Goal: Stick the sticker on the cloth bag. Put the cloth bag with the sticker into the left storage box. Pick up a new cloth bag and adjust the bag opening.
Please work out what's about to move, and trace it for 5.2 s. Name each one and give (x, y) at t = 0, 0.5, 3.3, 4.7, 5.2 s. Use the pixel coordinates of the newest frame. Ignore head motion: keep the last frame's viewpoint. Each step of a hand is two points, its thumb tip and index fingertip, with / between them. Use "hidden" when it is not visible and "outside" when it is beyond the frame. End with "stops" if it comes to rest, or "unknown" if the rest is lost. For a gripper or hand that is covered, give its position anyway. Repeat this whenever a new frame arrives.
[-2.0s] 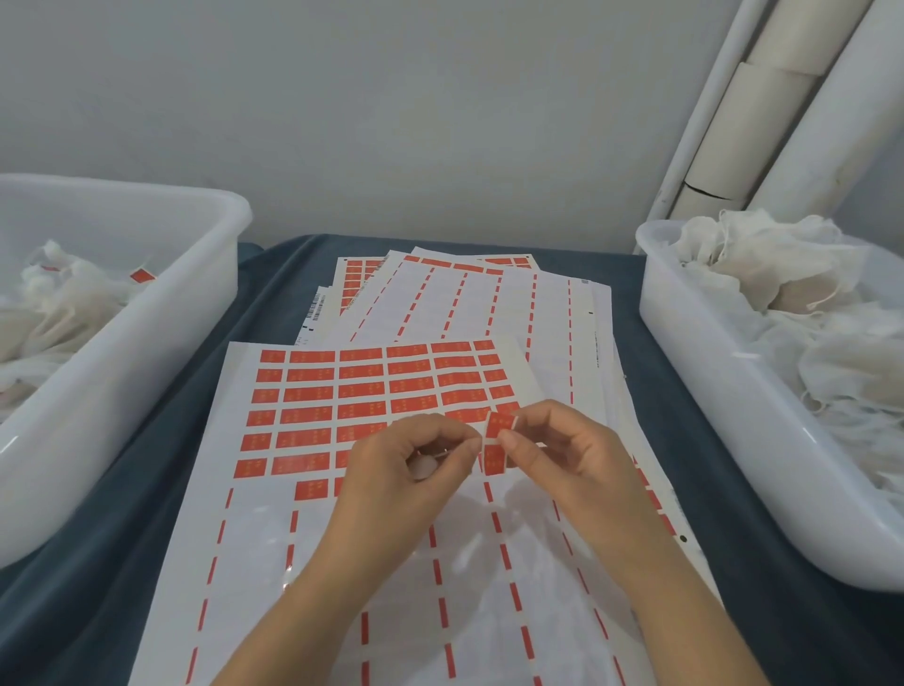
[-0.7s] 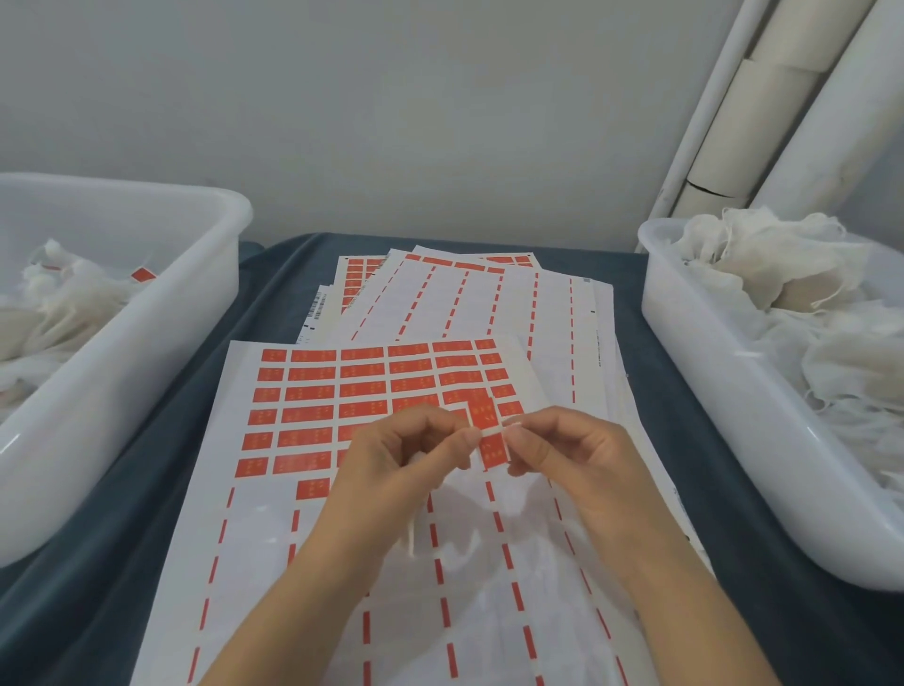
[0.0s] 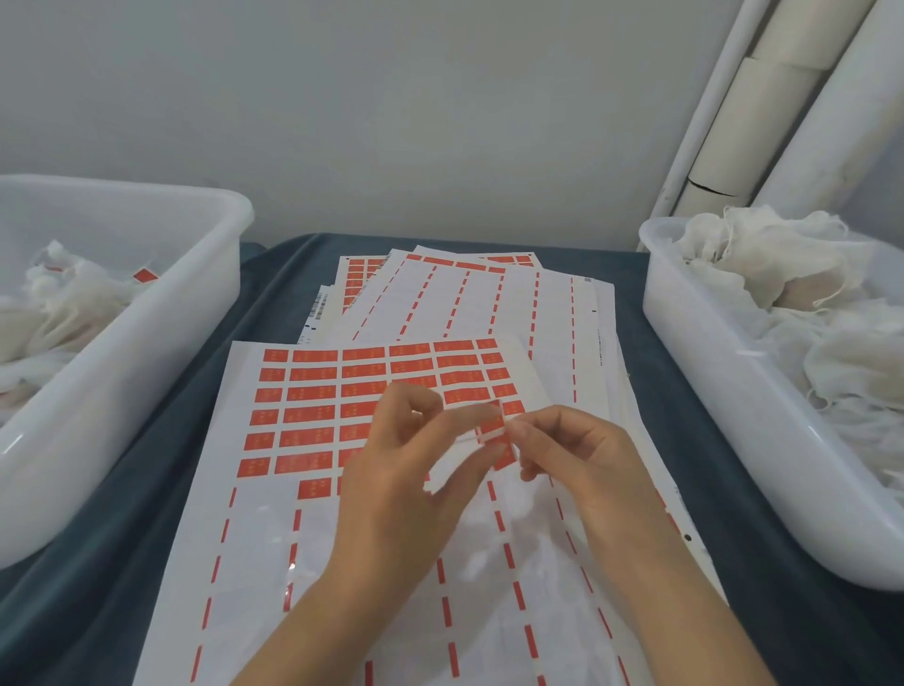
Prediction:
white drawstring cloth bag: hidden hidden (460, 463) (465, 453) (462, 485)
left hand: (508, 444)/(504, 396) (506, 443)/(512, 415) (482, 434)/(469, 377) (519, 464)/(478, 350) (487, 443)/(498, 437)
right hand: (514, 418)/(501, 422) (539, 407)/(538, 401) (496, 417)/(479, 420) (482, 437)/(471, 428) (529, 415)/(526, 418)

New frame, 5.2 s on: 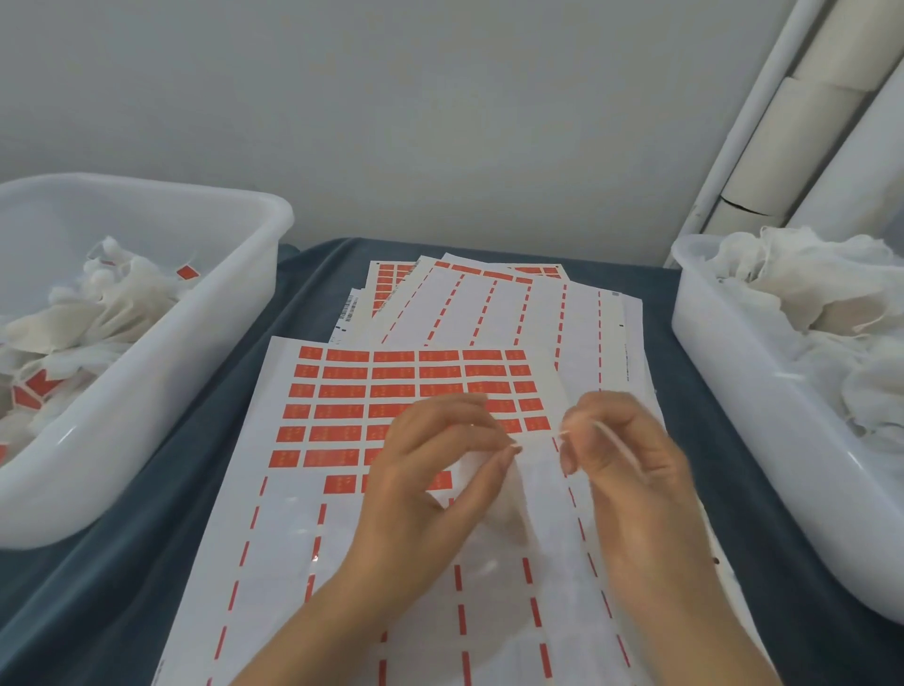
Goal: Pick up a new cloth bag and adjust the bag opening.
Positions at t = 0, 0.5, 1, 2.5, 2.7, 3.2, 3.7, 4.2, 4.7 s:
white drawstring cloth bag: (494, 492) (508, 463) (455, 449) (529, 508) (526, 510) (540, 494) (534, 500) (538, 490) (503, 506)
left hand: (519, 452)/(530, 446) (533, 456)/(575, 517) (459, 419)/(471, 449) (534, 494)/(540, 489) (534, 494)/(535, 483) (514, 468)/(493, 445) (505, 450)/(489, 412) (515, 464)/(511, 477) (414, 399)/(413, 398)
right hand: (565, 426)/(560, 429) (580, 420)/(558, 425) (528, 444)/(514, 442) (516, 460)/(503, 442) (513, 459)/(497, 452) (511, 459)/(499, 448) (515, 466)/(480, 462) (519, 455)/(494, 447) (482, 467)/(480, 412)

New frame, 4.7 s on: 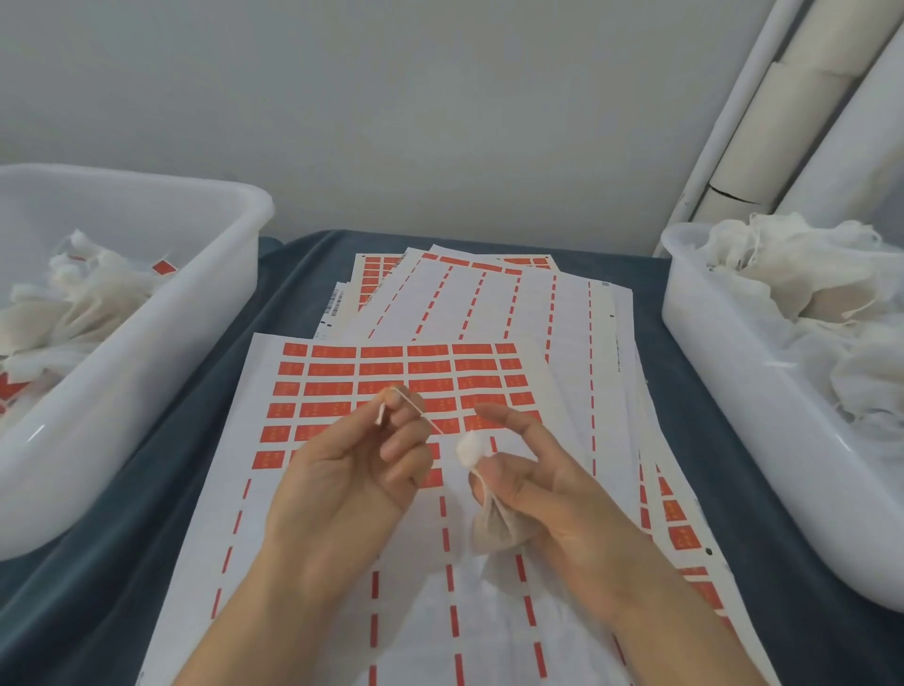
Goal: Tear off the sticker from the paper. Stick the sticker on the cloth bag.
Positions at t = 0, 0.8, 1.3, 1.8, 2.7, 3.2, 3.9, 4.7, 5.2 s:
white drawstring cloth bag: (497, 506) (374, 470) (406, 431) hidden hidden (456, 457) (440, 451) (439, 457) (424, 500)
red sticker: (522, 420) (522, 420) (503, 411) (485, 402) (542, 356) (595, 335) (525, 454) (524, 450) (500, 422)
left hand: (403, 397)/(402, 396) (520, 424)/(518, 374) (532, 410)/(529, 380) (504, 386)/(509, 371) (575, 484)/(546, 449) (529, 434)/(529, 427) (511, 437)/(510, 451) (514, 429)/(513, 446) (495, 417)/(495, 426)
right hand: (475, 465)/(473, 409) (532, 410)/(531, 405) (531, 415)/(522, 387) (537, 414)/(535, 384) (539, 422)/(535, 366) (559, 406)/(589, 347) (521, 445)/(506, 430) (518, 448)/(514, 435) (533, 433)/(521, 393)

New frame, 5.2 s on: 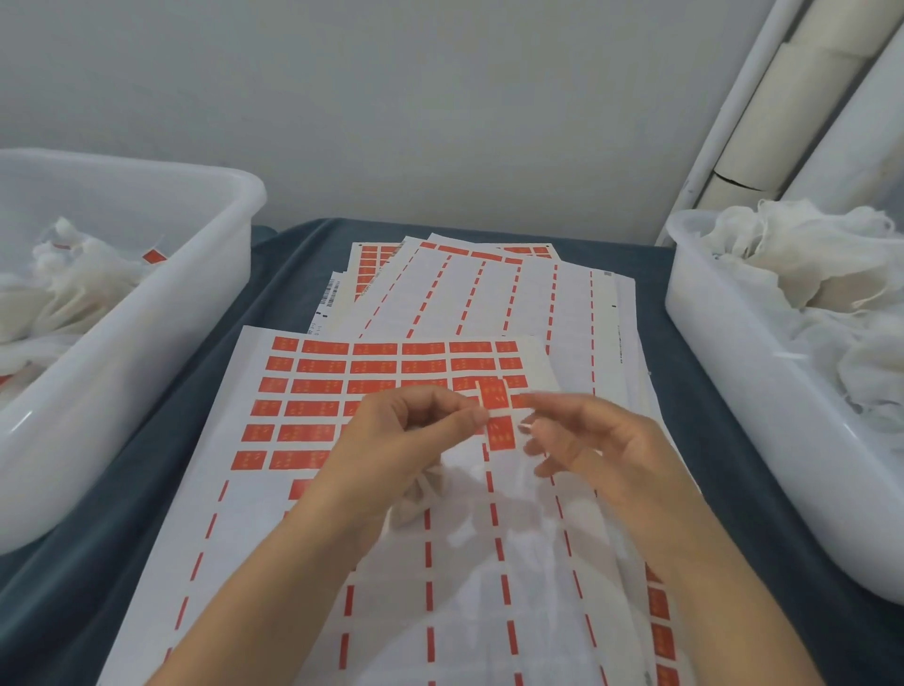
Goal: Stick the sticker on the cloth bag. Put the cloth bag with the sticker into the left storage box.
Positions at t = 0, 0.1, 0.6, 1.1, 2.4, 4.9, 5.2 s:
white drawstring cloth bag: (418, 495) (420, 498) (423, 499) (432, 500) (458, 503) hidden hidden
red sticker: (497, 414) (499, 417) (505, 423) (513, 425) (529, 417) hidden hidden
left hand: (492, 409)/(492, 418) (496, 412)/(497, 421) (505, 418)/(503, 430) (507, 415)/(508, 432) (532, 432)/(537, 419) unknown
right hand: (532, 426)/(519, 384) (518, 446)/(501, 415) (526, 437)/(512, 414) (541, 419)/(525, 415) (563, 400)/(574, 369) unknown

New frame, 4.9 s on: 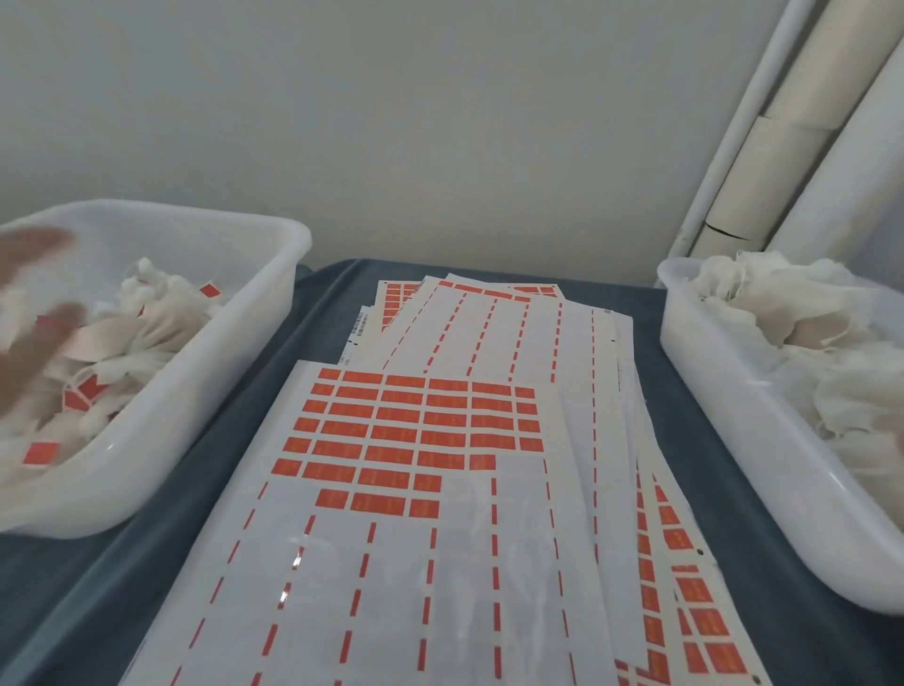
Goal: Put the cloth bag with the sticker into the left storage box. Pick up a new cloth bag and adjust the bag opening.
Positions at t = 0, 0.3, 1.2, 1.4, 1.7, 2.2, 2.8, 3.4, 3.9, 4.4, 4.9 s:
white drawstring cloth bag: hidden hidden (512, 472) (511, 469) (504, 480) (521, 516) (473, 403) (507, 481) (525, 480) (527, 482) (515, 471)
sheet of red stickers: (398, 518) (416, 504) (485, 453) stops

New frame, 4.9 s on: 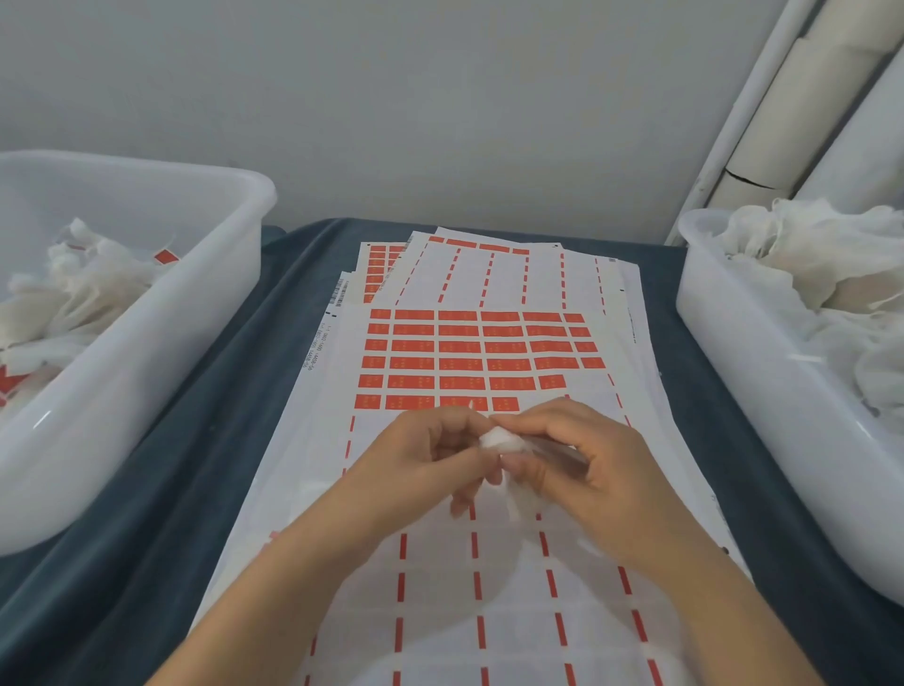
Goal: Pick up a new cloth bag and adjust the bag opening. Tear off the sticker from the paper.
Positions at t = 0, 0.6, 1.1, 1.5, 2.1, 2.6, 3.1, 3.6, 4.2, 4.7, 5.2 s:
white drawstring cloth bag: (516, 470) (542, 512) (531, 471) (524, 479) (449, 448) (416, 435) (393, 427) hidden hidden hidden hidden
left hand: (507, 447)/(516, 449) (514, 421)/(499, 392) (534, 448)/(526, 449) (457, 387)/(471, 418) (405, 337)/(441, 324) (516, 428)/(504, 400) (544, 457)/(511, 406) (539, 437)/(519, 397) (527, 411)/(520, 397) (517, 411)/(514, 403) (509, 401)/(511, 394)
right hand: (498, 457)/(478, 419) (514, 430)/(482, 411) (532, 418)/(498, 419) (520, 424)/(490, 407) (520, 415)/(506, 402) (559, 414)/(617, 364) (596, 386)/(672, 336) (587, 387)/(585, 387) (547, 424)/(549, 383) stops

